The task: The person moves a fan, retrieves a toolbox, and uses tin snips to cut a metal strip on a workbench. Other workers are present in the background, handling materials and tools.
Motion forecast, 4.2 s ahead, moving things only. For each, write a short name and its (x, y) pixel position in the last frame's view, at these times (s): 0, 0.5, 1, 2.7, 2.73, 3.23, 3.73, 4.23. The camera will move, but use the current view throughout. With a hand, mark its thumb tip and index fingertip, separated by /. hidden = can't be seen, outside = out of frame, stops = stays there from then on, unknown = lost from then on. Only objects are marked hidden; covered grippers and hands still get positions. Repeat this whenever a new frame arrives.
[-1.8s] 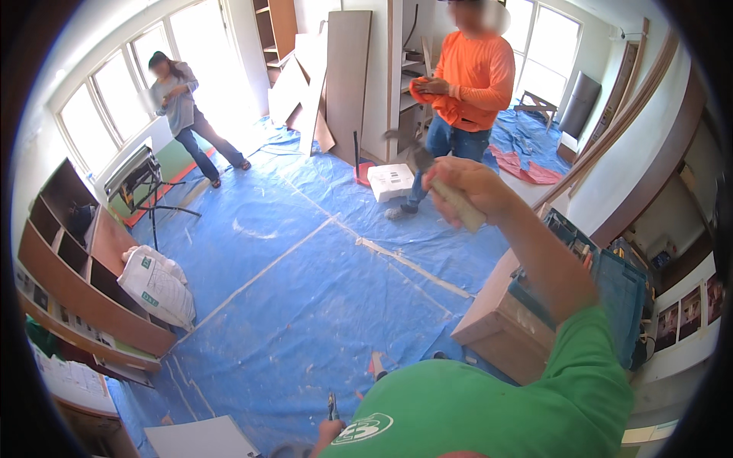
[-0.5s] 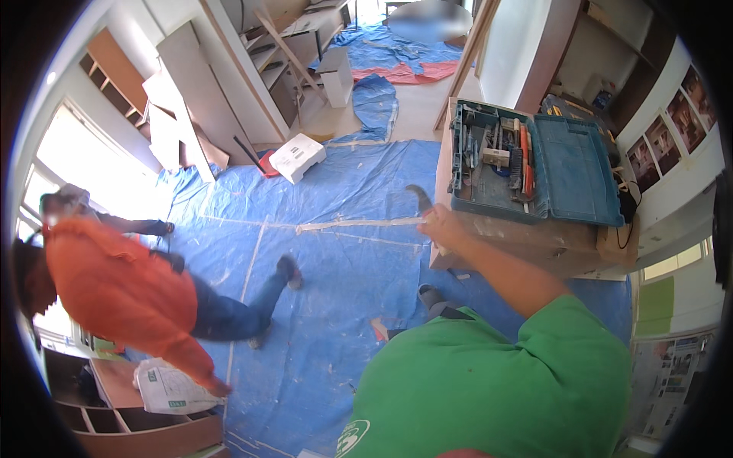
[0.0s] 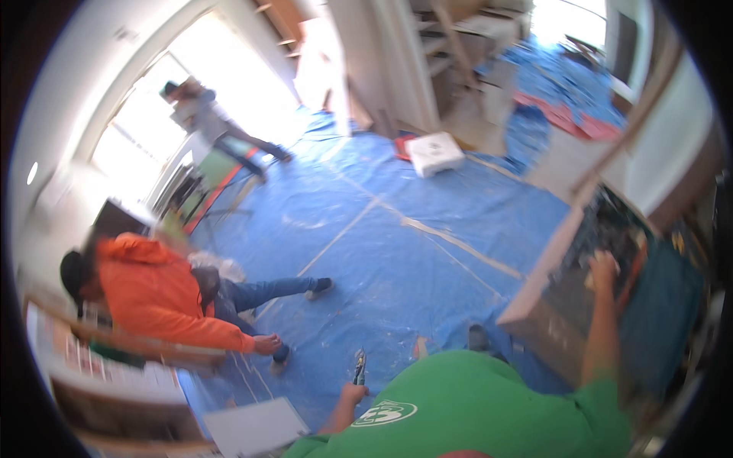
claw hammer with pale handle: (600, 259) (608, 238) hidden hidden hidden hidden hidden hidden
green-handled tin snips: (360, 370) (378, 387) (389, 362) (429, 301) (428, 299) (356, 305) (255, 350) (220, 345)
teal toolbox with hinged lid: (630, 292) (630, 292) (614, 271) (607, 251) (601, 252) (566, 256) hidden hidden
left hand: (367, 392)/(357, 391) (386, 407)/(376, 405) (397, 383)/(388, 385) (432, 328)/(421, 324) (431, 326)/(420, 322) (369, 340)/(348, 333) (287, 373)/(284, 351) (253, 385)/(266, 374)
right hand: (589, 259)/(597, 253) (606, 234)/(612, 239) (691, 274)/(692, 279) (602, 247)/(605, 225) (598, 247)/(600, 226) (437, 271)/(451, 265) (256, 361)/(268, 364) (222, 356)/(227, 349)

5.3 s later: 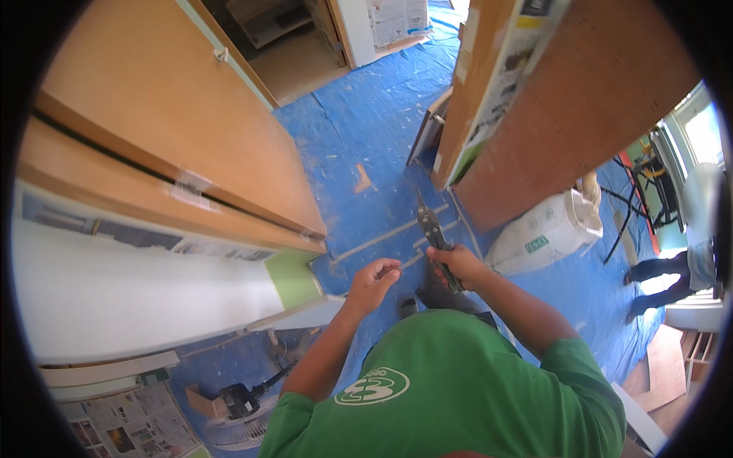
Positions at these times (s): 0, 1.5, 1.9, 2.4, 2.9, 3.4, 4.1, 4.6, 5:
green-handled tin snips: (434, 235) (398, 15) outside outside outside outside outside outside outside
left hand: (395, 274)/(397, 266) (330, 50)/(333, 54) outside/(362, 4) outside outside outside outside outside outside
right hand: (427, 249)/(435, 261) (392, 16)/(391, 23) outside/(405, 4) outside outside outside outside outside outside

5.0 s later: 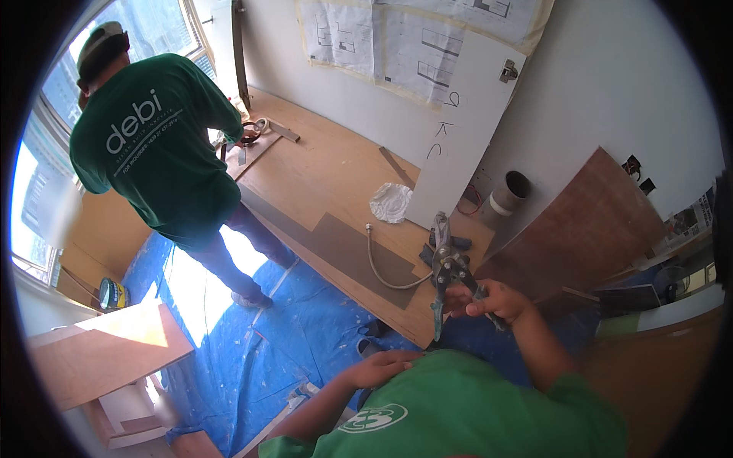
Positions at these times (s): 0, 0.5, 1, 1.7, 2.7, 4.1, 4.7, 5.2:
green-handled tin snips: (449, 264) (463, 249) (492, 248) (529, 260) (470, 282) (469, 293) (454, 298) (446, 299)
left hand: (407, 362)/(417, 358) (464, 326)/(437, 281) (495, 323)/(483, 284) (508, 333)/(486, 300) (436, 331)/(433, 327) (432, 274)/(433, 254) (411, 283)/(413, 258) (408, 289)/(409, 263)
right hand: (472, 314)/(448, 296) (462, 290)/(448, 272) (493, 277)/(482, 251) (526, 307)/(511, 281) (502, 318)/(467, 307) (499, 313)/(478, 317) (486, 320)/(462, 321) (481, 327)/(456, 325)

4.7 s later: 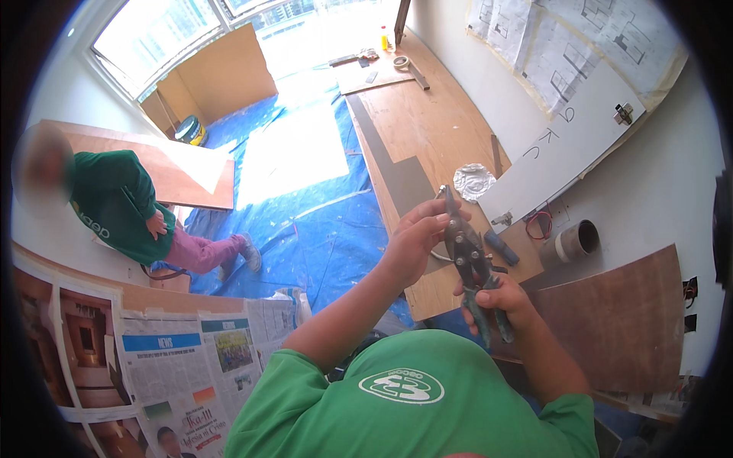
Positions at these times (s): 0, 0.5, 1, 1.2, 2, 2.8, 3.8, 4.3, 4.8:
green-handled tin snips: (467, 258) (459, 255) (456, 259) (467, 240) (447, 183) (329, 178) (259, 148) (238, 140) (236, 139)
left hand: (440, 217)/(456, 203) (434, 220)/(450, 206) (426, 217)/(449, 204) (408, 214)/(436, 195) (379, 244)/(383, 238) (306, 184)/(319, 178) (253, 137)/(263, 130) (228, 141)/(225, 123) (234, 138)/(232, 122)
right hand: (480, 298)/(460, 289) (472, 301)/(452, 289) (469, 305)/(445, 287) (481, 299)/(445, 274) (471, 239)/(409, 211) (364, 187)/(313, 220) (262, 148)/(260, 179) (232, 143)/(248, 160) (234, 141)/(243, 161)

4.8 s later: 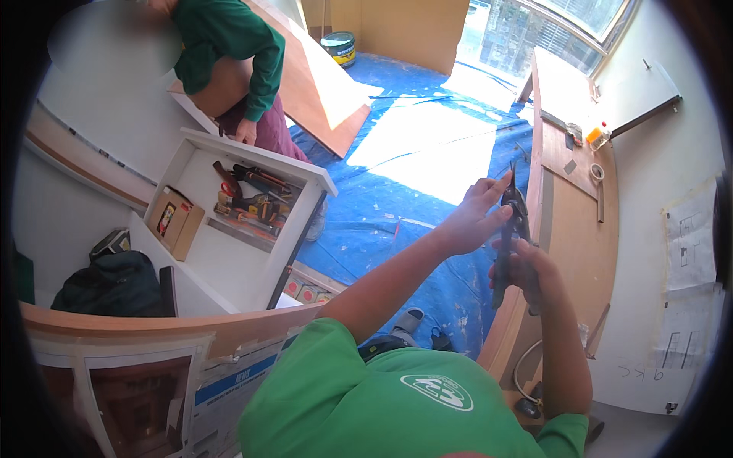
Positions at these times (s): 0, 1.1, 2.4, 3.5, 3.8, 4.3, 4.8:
green-handled tin snips: (514, 223) (484, 220) (468, 228) (487, 231) (479, 245) (492, 252) (536, 267)
left hand: (506, 209)/(506, 173) (475, 212)/(468, 176) (288, 183)/(264, 205) (451, 245)/(454, 253) (449, 259)/(451, 262) (458, 269)/(459, 282) (478, 291)/(482, 290)
right hand: (523, 240)/(495, 247) (505, 236)/(468, 246) (488, 242)/(455, 255) (505, 241)/(472, 257) (499, 256)/(467, 270) (510, 269)/(475, 274) (547, 300)/(510, 290)

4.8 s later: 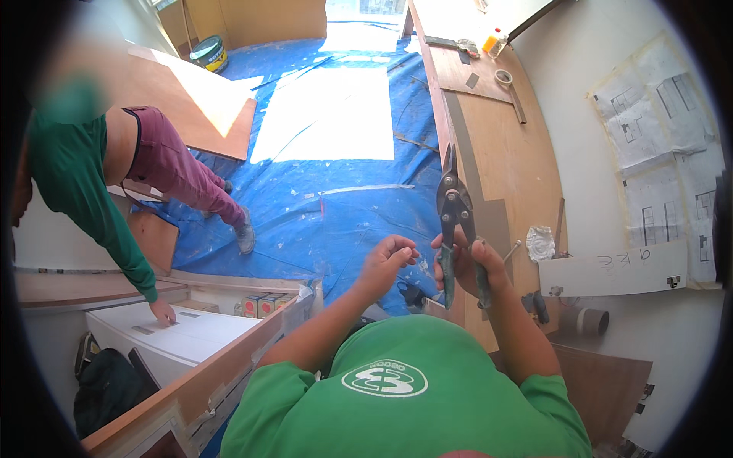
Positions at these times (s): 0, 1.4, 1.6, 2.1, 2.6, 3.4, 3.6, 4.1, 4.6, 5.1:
green-handled tin snips: (455, 208) (467, 367) (463, 356) (485, 315) (496, 269) (531, 185) (541, 180) (532, 205) stops
small gray rectangular strip: (472, 80) (472, 80) (472, 80) (472, 80) (472, 80) (550, 128) (579, 141) (593, 181) (599, 192) (597, 190)
left hand: (406, 250)/(412, 246) (422, 291)/(419, 298) (436, 286)/(428, 293) (455, 184)/(448, 188) (469, 88)/(460, 85) (539, 132)/(536, 137) (567, 146)/(561, 152) (577, 181)/(567, 187) (583, 190)/(572, 194) (581, 188)/(571, 192)
right hand: (480, 242)/(435, 242) (453, 383)/(469, 376) (453, 376)/(465, 365) (471, 329)/(482, 319) (483, 272)/(489, 274) (526, 183)/(519, 187) (536, 178)/(527, 179) (518, 201)/(509, 198) (518, 201)/(511, 200) (521, 197)/(514, 195)

